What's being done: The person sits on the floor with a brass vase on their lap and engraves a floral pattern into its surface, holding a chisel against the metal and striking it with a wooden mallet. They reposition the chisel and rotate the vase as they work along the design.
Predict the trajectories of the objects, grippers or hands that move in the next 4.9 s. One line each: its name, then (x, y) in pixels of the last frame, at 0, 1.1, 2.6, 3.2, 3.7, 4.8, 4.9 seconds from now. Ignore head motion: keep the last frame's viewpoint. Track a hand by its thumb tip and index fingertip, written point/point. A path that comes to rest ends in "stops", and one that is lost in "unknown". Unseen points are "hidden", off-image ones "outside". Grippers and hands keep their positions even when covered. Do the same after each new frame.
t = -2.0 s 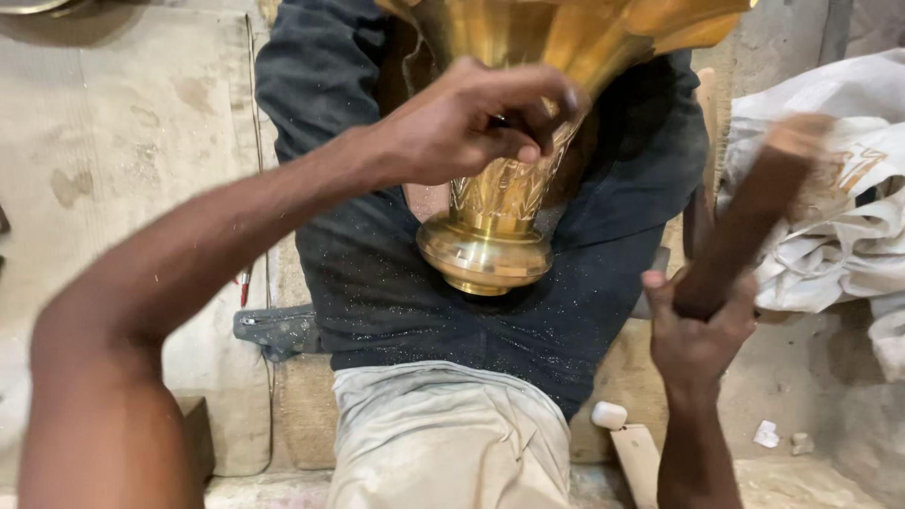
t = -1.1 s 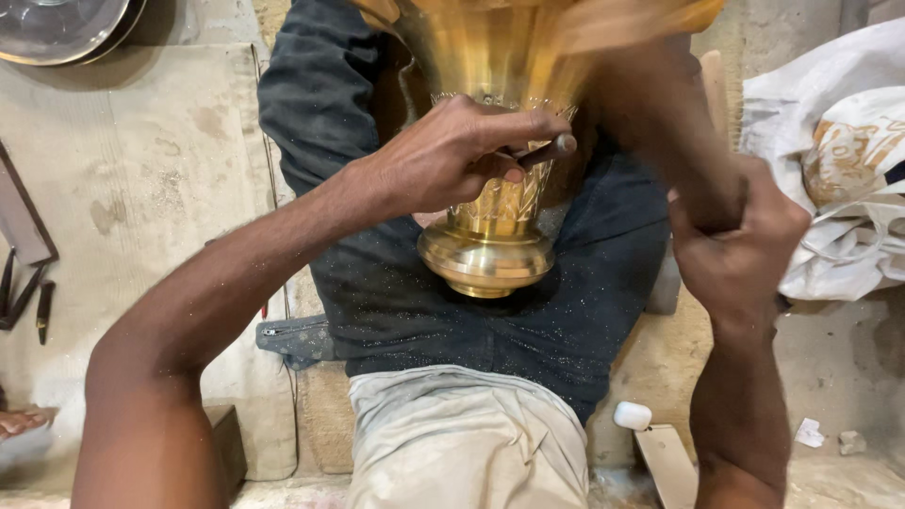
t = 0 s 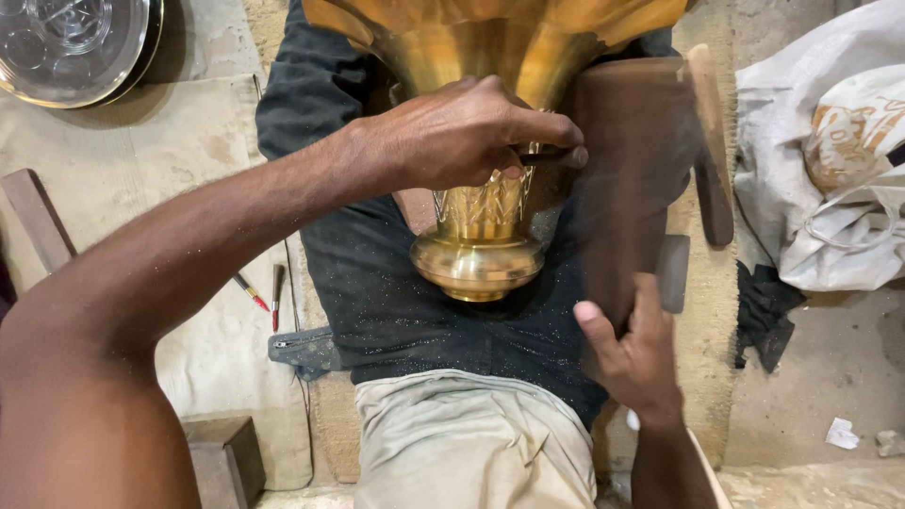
steel chisel: (549, 158) (484, 128) (551, 169) (559, 130) (471, 70) (367, 36) (369, 38)
wooden mallet stick: (629, 205) (652, 226) (670, 256) (657, 220) (561, 105) outside outside
left hand: (523, 172)/(583, 142) (447, 140)/(502, 108) (518, 175)/(572, 159) (528, 144)/(583, 109) (448, 78)/(508, 26) (386, 74)/outside (385, 73)/outside
right hand: (585, 300)/(596, 286) (537, 304)/(548, 302) (594, 329)/(598, 330) (615, 305)/(629, 297) (565, 226)/(590, 206) (513, 70)/outside (510, 64)/outside

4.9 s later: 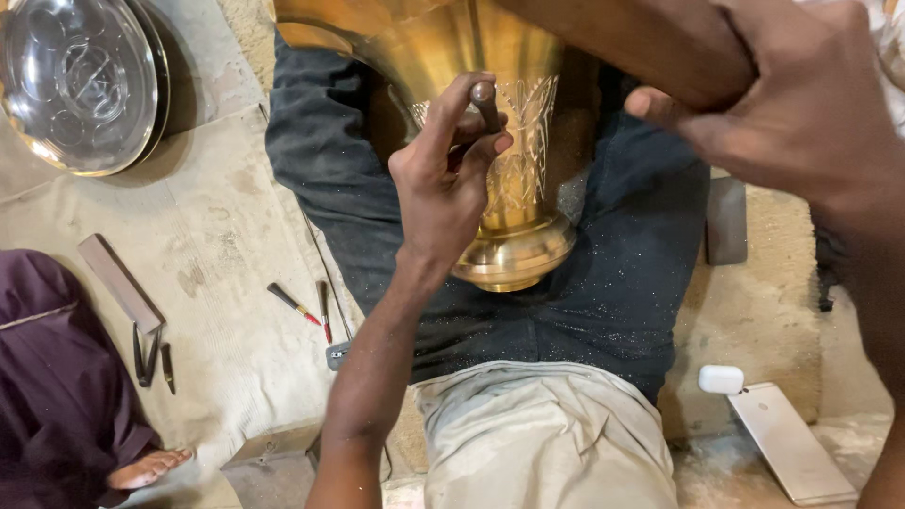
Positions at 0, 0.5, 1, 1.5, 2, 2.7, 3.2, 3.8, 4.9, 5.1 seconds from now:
steel chisel: (488, 107) (475, 122) hidden hidden hidden (410, 133) (422, 122) hidden (419, 130) (425, 112)
wooden mallet stick: (643, 40) (529, 61) (516, 81) (492, 71) (493, 71) (474, 70) (481, 51) (493, 85) (473, 66) (500, 74)
left hand: (501, 131)/(482, 72) (494, 136)/(463, 102) (472, 136)/(447, 118) (454, 137)/(423, 106) (440, 132)/(416, 110) (450, 138)/(418, 111) (444, 137)/(407, 92) (449, 141)/(418, 110) (442, 146)/(400, 113) (432, 121)/(402, 126)
right hand: (643, 108)/(677, 12) (693, 84)/(662, 53) (668, 86)/(624, 19) (657, 91)/(651, 73) (633, 85)/(593, 34) (648, 81)/(615, 35) (654, 96)/(626, 45) (655, 104)/(622, 50) (640, 116)/(614, 57) (656, 106)/(627, 42)

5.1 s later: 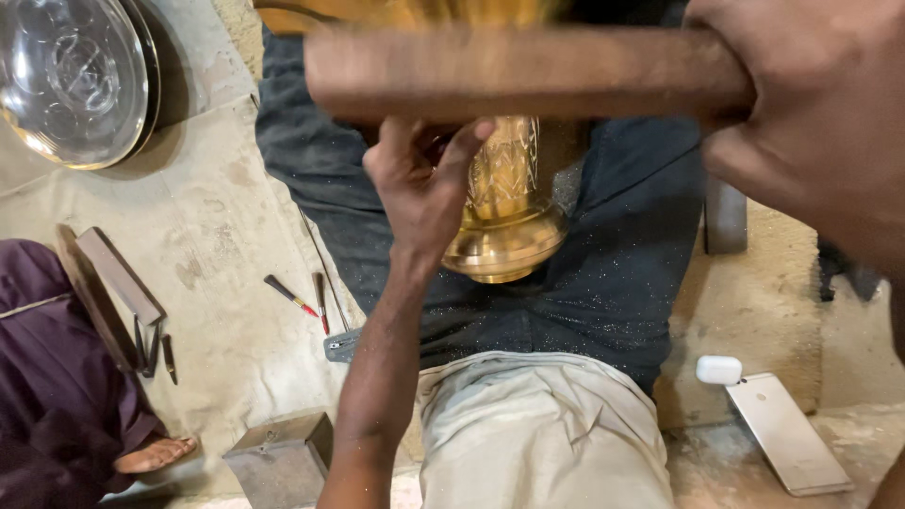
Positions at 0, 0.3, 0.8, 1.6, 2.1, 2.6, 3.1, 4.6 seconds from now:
steel chisel: (477, 111) (490, 82) (484, 77) (453, 114) (366, 141) (294, 164) (444, 139) (528, 181)
wooden mallet stick: (559, 73) (687, 10) (563, 12) (487, 23) (539, 60) (647, 45) (635, 84) (667, 187)
left hand: (480, 120)/(451, 123) (505, 109)/(486, 40) (494, 106)/(473, 43) (468, 136)/(447, 89) (454, 125)/(452, 115) (318, 176)/(284, 138) (455, 175)/(474, 121) (493, 192)/(552, 173)
right hand: (718, 106)/(695, 42) (667, 67)/(690, 17) (704, 87)/(711, 19) (663, 89)/(650, 21) (676, 94)/(672, 34) (592, 161)/(620, 125) (580, 200)/(616, 154) (607, 300)/(619, 281)

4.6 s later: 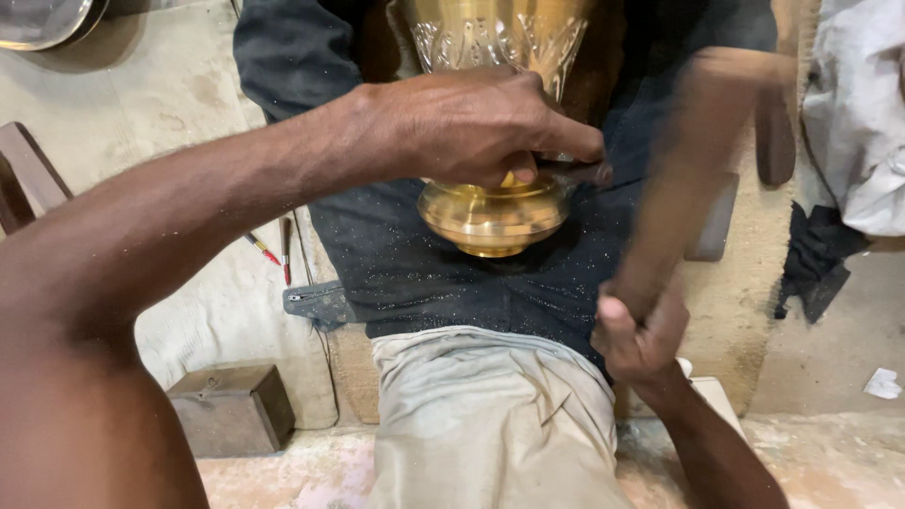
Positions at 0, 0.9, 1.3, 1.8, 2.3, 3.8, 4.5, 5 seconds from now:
engraved brass vase: (501, 54) (501, 54) (501, 54) (501, 54) (501, 54) (501, 54) (501, 54) outside
steel chisel: (568, 171) (556, 174) (546, 168) (505, 101) (489, 83) (472, 72) (143, 61) (168, 1)
wooden mallet stick: (679, 198) (651, 196) (649, 200) (608, 122) (586, 70) (568, 30) (543, 221) (543, 221)
left hand: (532, 176)/(593, 168) (523, 178)/(565, 162) (530, 172)/(558, 168) (483, 125)/(514, 67) (472, 108)/(497, 43) (458, 100)/(467, 49) (154, 59)/(122, 31) (204, 16)/(207, 5)
right hand: (605, 294)/(615, 278) (595, 297)/(612, 287) (608, 298)/(627, 286) (635, 236)/(681, 214) (630, 205)/(678, 182) (650, 71)/(672, 42) (598, 215)/(612, 215) outside

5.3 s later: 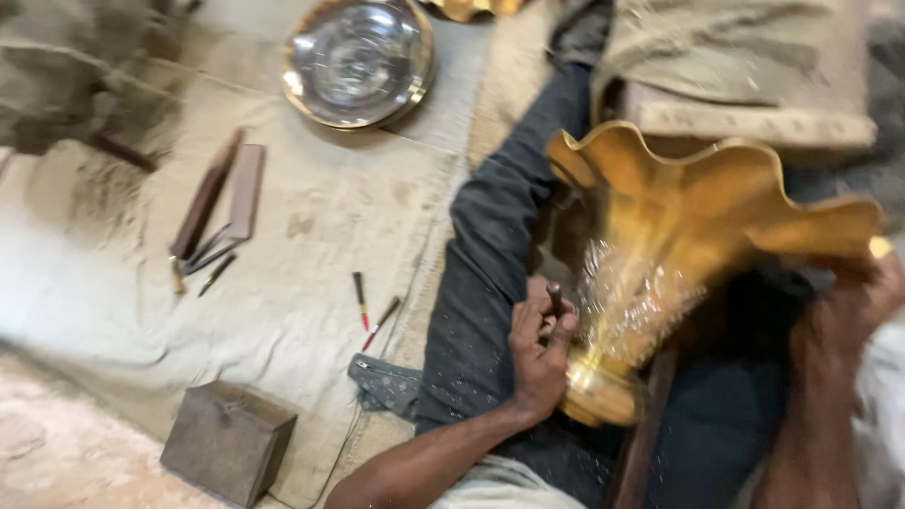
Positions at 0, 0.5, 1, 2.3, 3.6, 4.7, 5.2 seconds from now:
steel chisel: (556, 303) (542, 253) (634, 199) (645, 244) (674, 223) (679, 237) (680, 239)
wooden mallet stick: (648, 431) (648, 431) (681, 425) (775, 264) (835, 190) (855, 222) (840, 241)
left hand: (574, 316)/(569, 313) (559, 269)/(555, 262) (637, 234)/(657, 191) (647, 258)/(660, 239) (659, 246)/(690, 209) (670, 263)/(679, 232) (676, 264)/(697, 223)
right hand: (858, 237)/(830, 239) (805, 326)/(853, 328) (656, 500)/(661, 458) (822, 349)/(857, 326) (824, 301)/(843, 261) (866, 309)/outside (887, 319)/outside

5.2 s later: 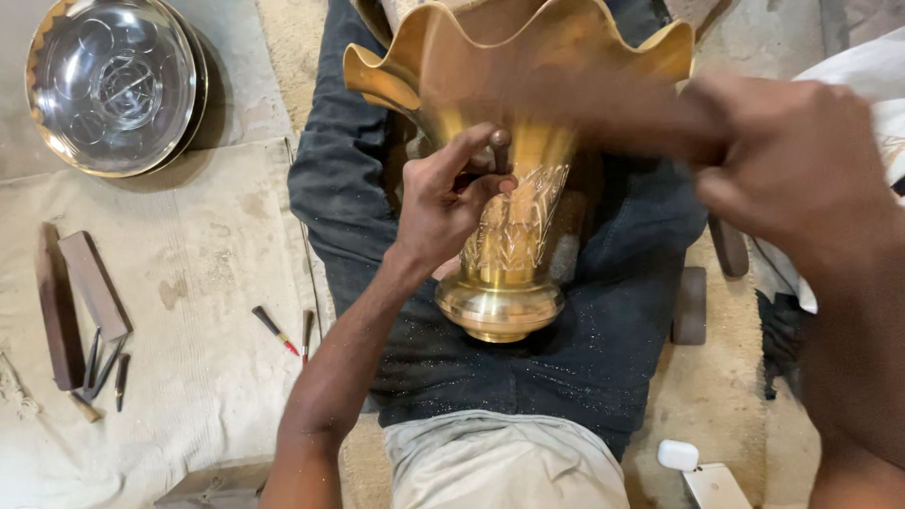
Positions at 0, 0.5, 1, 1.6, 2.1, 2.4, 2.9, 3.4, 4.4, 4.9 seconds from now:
steel chisel: (501, 154) (504, 163) (501, 163) (490, 151) (481, 141) (487, 139) stops
wooden mallet stick: (601, 106) (582, 121) (586, 119) (591, 140) (577, 85) (684, 53) (633, 78) (632, 81) (610, 87) (585, 95)
left hand: (511, 177)/(503, 134) (516, 185)/(505, 143) (512, 184)/(502, 136) (501, 176)/(487, 158) (495, 169)/(485, 119) (497, 163)/(493, 110) (501, 169)/(497, 132) (496, 163)/(499, 121) (493, 158)/(496, 121) (490, 157)/(491, 124)
right hand: (688, 144)/(705, 106) (700, 140)/(706, 113) (691, 152)/(687, 102) (708, 160)/(714, 128) (677, 112)/(695, 83) (642, 119)/(667, 70) (650, 138)/(670, 95) (661, 123)/(681, 82) (663, 140)/(687, 122) (702, 151)/(696, 108)

